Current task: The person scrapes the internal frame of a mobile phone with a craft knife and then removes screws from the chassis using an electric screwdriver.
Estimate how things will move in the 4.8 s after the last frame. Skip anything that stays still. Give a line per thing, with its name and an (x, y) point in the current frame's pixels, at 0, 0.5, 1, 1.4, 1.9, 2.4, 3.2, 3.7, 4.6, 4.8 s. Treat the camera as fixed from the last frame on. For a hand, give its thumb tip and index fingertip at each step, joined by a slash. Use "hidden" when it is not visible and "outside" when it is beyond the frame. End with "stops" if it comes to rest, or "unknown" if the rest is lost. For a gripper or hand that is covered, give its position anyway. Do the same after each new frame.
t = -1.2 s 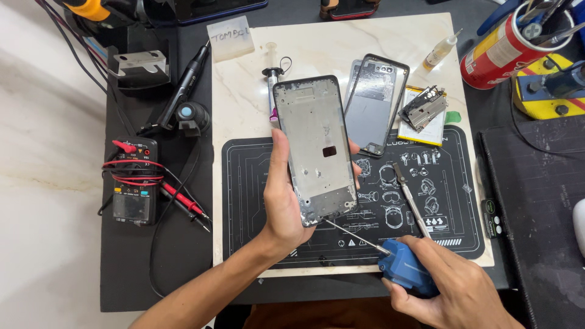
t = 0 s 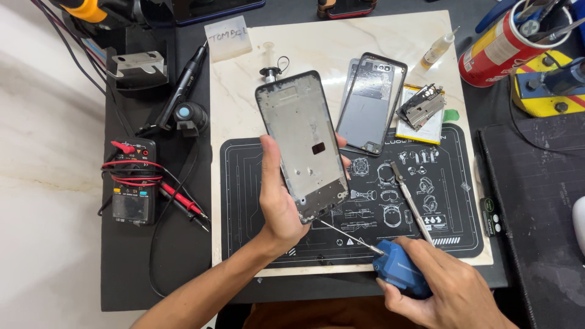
silver phone chassis with black rim: (303, 145) (302, 146) (305, 147) (340, 158) (328, 156) (321, 154) (294, 149) (287, 150) stops
blue electric screwdriver: (399, 267) (400, 266) (396, 271) (434, 260) (413, 266) (405, 268) stops
left hand: (260, 139)/(331, 132) (264, 149)/(332, 136) (266, 153)/(334, 138) (300, 142)/(364, 144) (288, 149)/(358, 148) (281, 150)/(354, 147) (257, 160)/(323, 136) (247, 162)/(315, 132) (240, 162)/(309, 128) (239, 160)/(305, 125)
right hand: (386, 287)/(400, 241) (386, 286)/(399, 242) (385, 291)/(397, 246) (420, 283)/(436, 230) (401, 287)/(415, 240) (394, 291)/(407, 243) (391, 284)/(407, 240) stops

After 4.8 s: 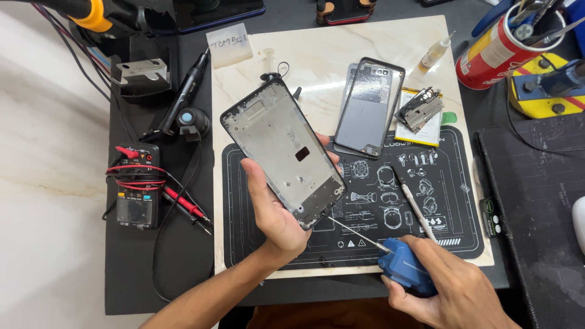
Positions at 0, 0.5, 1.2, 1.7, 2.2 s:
silver phone chassis with black rim: (283, 152) (284, 153) (270, 156) (319, 167) (397, 226)
blue electric screwdriver: (405, 266) (401, 269) (368, 301) (431, 279) (482, 244)
left hand: (240, 162)/(304, 128) (240, 164)/(309, 132) (230, 178)/(292, 133) (343, 210)/(300, 130) (375, 206)/(392, 165)
right hand: (390, 284)/(406, 242) (388, 288)/(402, 244) (367, 310)/(366, 273) (457, 279)/(397, 248) (520, 233)/(443, 208)

